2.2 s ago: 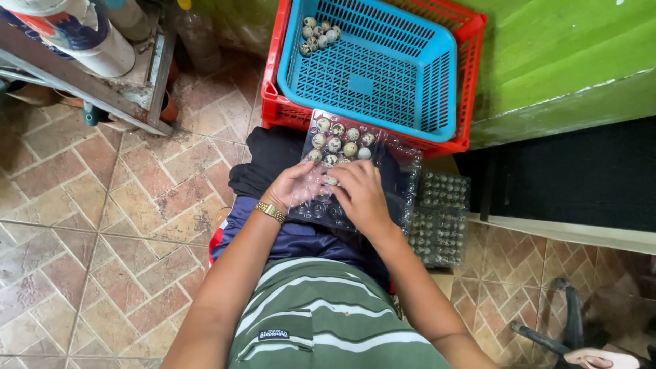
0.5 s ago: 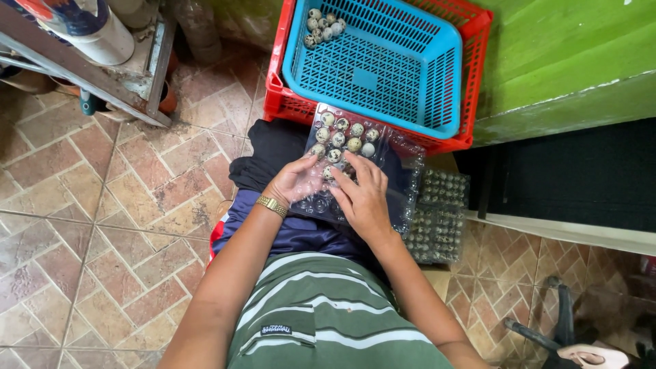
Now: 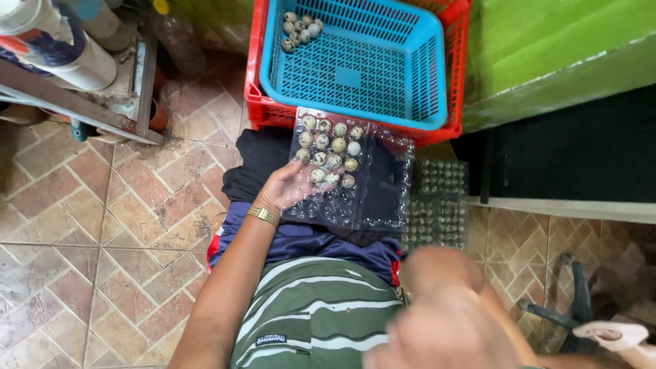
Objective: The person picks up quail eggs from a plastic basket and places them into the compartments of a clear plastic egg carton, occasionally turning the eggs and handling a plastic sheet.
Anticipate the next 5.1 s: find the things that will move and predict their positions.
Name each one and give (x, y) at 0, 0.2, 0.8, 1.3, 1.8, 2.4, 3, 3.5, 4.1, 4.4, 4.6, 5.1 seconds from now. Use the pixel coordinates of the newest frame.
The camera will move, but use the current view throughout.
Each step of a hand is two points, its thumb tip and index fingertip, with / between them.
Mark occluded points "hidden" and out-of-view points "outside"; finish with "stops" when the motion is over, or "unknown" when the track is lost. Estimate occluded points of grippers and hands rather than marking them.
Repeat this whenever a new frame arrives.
clear plastic egg carton: (348, 169) (351, 174) (349, 171) (358, 171) (358, 172) (356, 173) (364, 173) (368, 175) (365, 170) stops
speckled quail egg: (318, 175) (321, 180) (324, 172) (328, 171) (328, 173) (329, 173) (333, 174) (334, 174) (334, 175) (337, 175) hidden hidden
pale quail egg: (314, 30) (314, 30) (314, 30) (314, 30) (314, 30) (333, 38) (342, 132) (324, 178) (319, 172) stops
left hand: (304, 162)/(309, 158) (305, 167)/(313, 160) (309, 161)/(325, 146) (314, 160)/(330, 142) (314, 162)/(330, 144) (316, 162)/(331, 142) (313, 158)/(326, 140) (317, 158)/(334, 160) (314, 149)/(336, 162) (313, 143)/(341, 157) (313, 147)/(337, 161) (315, 148)/(336, 164)

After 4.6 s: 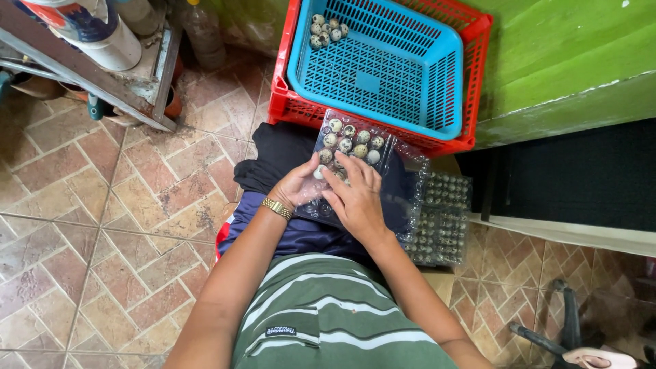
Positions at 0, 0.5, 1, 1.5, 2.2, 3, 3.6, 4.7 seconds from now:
right hand: (323, 192)/(324, 171) (332, 187)/(328, 169) (328, 190)/(325, 173) (328, 189)/(324, 171) (338, 179)/(329, 173) stops

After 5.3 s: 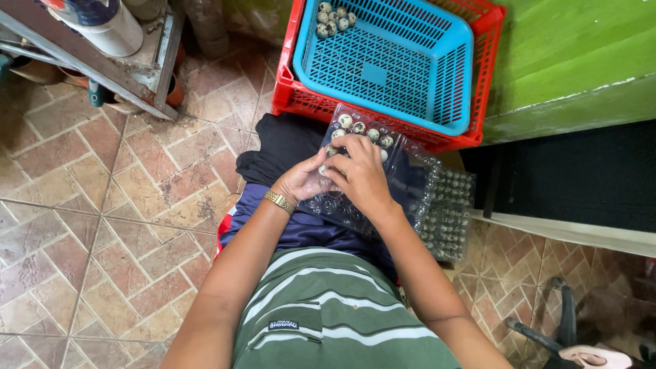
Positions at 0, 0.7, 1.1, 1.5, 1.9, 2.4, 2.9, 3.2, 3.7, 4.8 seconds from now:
clear plastic egg carton: (371, 173) (370, 173) (375, 174) (364, 171) (367, 169) (372, 169) (371, 187) (372, 184) (374, 184) (383, 197)
speckled quail egg: hidden hidden (342, 174) (334, 170) (335, 168) (339, 166) (342, 184) (342, 184) (343, 186) (350, 197)
pale quail egg: (324, 169) (324, 170) (327, 169) (318, 167) (320, 163) (323, 162) (326, 179) (327, 180) (327, 181) (333, 191)
speckled quail egg: (352, 18) (352, 18) (352, 18) (352, 18) (352, 18) (352, 18) (357, 35) (361, 43) (420, 96) (374, 222)
left hand: (324, 150)/(347, 151) (322, 145)/(341, 153) (328, 149)/(351, 147) (317, 156)/(329, 155) (320, 146)/(337, 150) (323, 149)/(344, 139) (325, 169)/(339, 157) (326, 169)/(340, 156) (328, 164)/(345, 154) (339, 170)/(352, 169)
right hand: (324, 173)/(328, 166) (326, 167)/(329, 166) (372, 131)/(370, 129) (384, 121)/(382, 119) (394, 93)/(391, 92) (371, 39)/(365, 26) (355, 45)/(357, 41) (359, 54)/(360, 47) (415, 99)/(422, 90) (369, 226)/(371, 217)

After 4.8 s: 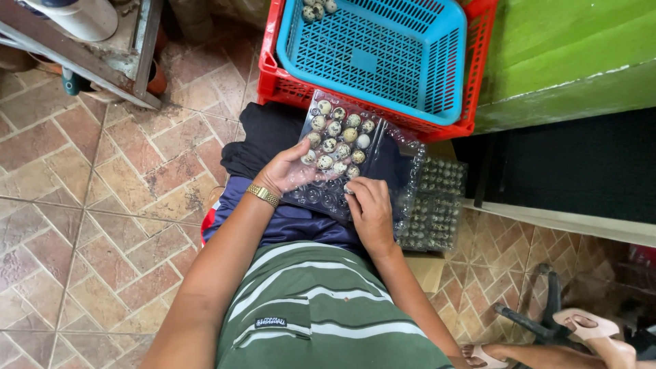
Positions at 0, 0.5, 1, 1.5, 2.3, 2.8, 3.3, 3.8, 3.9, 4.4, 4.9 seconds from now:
clear plastic egg carton: (358, 162) (357, 160) (359, 161) (356, 163) (354, 162) (353, 163) (353, 163) (349, 166) (349, 165) (348, 167) (339, 161)
speckled quail egg: (325, 162) (325, 160) (327, 160) (325, 162) hidden hidden hidden (321, 167) (320, 165) (317, 167) (309, 159)
pale quail egg: (309, 156) (308, 154) (311, 154) (308, 158) (307, 158) (306, 158) (305, 159) (304, 162) (304, 161) (301, 163) (293, 155)
speckled quail egg: (350, 188) (350, 186) (350, 184) hidden hidden hidden hidden (341, 193) (341, 190) (339, 190) (331, 181)
left hand: (313, 135)/(327, 134) (313, 135)/(328, 131) (314, 136)/(327, 132) (306, 135)/(323, 146) (310, 141)/(320, 141) (310, 140)/(321, 138) (310, 141)/(321, 141) (309, 142)/(323, 136) (310, 143)/(322, 136) (308, 144)/(323, 129) (301, 143)/(312, 122)
right hand: (345, 192)/(347, 183) (346, 192)/(349, 181) (350, 187)/(350, 182) (309, 181)/(309, 163) (318, 173)/(313, 159) (319, 172)/(313, 161) (318, 172)/(311, 159) (346, 156)/(336, 145) (357, 151)/(349, 140) (369, 123)/(362, 111) (334, 26)/(327, 13)

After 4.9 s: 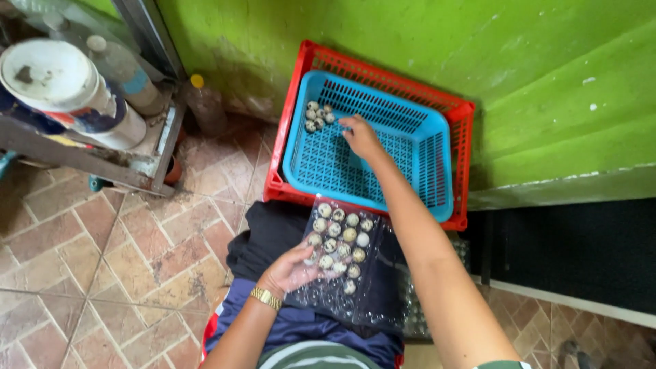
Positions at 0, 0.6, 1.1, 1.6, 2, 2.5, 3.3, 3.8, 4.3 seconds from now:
whitish quail egg: (329, 118) (330, 124) (378, 173) (372, 306) (340, 314) (334, 310) (336, 305) (339, 302) (342, 306)
left hand: (319, 247)/(328, 224) (317, 253)/(331, 234) (314, 244)/(325, 221) (315, 253)/(325, 241) (313, 254)/(319, 247) (316, 254)/(322, 243) (319, 251)/(321, 246) stops
right hand: (343, 132)/(337, 122) (328, 129)/(331, 123) (381, 176)/(382, 161) (368, 295)/(377, 283) (335, 303)/(335, 289) (335, 302)/(333, 283) (337, 312)/(337, 291) (353, 314)/(351, 296) (362, 304)/(362, 284)

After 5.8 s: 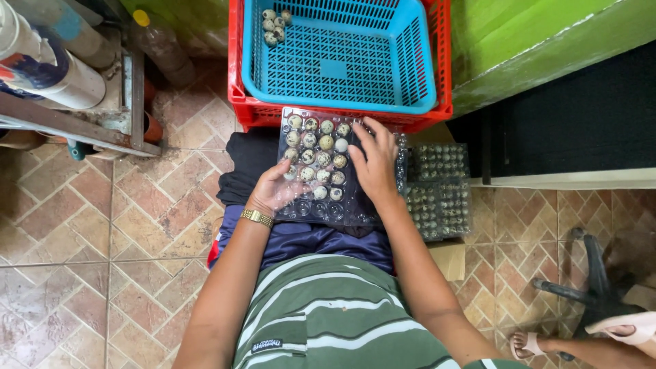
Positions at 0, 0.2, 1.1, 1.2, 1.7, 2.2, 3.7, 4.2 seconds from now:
clear plastic egg carton: (342, 167) (344, 168) (347, 150) (347, 151) (345, 148) (349, 150) (349, 150) (356, 149)
speckled quail egg: (308, 173) (306, 174) (306, 157) (306, 157) (305, 151) (309, 152) (308, 147) (314, 153)
pale quail egg: (290, 172) (289, 173) (289, 156) (289, 156) (286, 151) (292, 151) (289, 144) (297, 150)
speckled quail egg: (336, 194) (336, 194) (338, 175) (338, 175) (338, 170) (340, 171) (337, 170) (344, 174)
whitish quail egg: (320, 193) (320, 193) (321, 175) (322, 174) (321, 169) (324, 171) (321, 167) (328, 171)
left hand: (291, 158)/(296, 159) (290, 154)/(297, 157) (282, 141)/(297, 143) (284, 138)/(298, 140) (275, 137)/(299, 139) (275, 134)/(308, 131) (280, 128)/(311, 126) (287, 131)/(318, 133)
right hand: (353, 146)/(355, 124) (405, 155)/(422, 143) (412, 150)/(418, 134) (412, 149)/(417, 135) (410, 146)/(413, 135) (414, 145)/(418, 134) (420, 162)/(421, 147) (421, 164)/(433, 145)

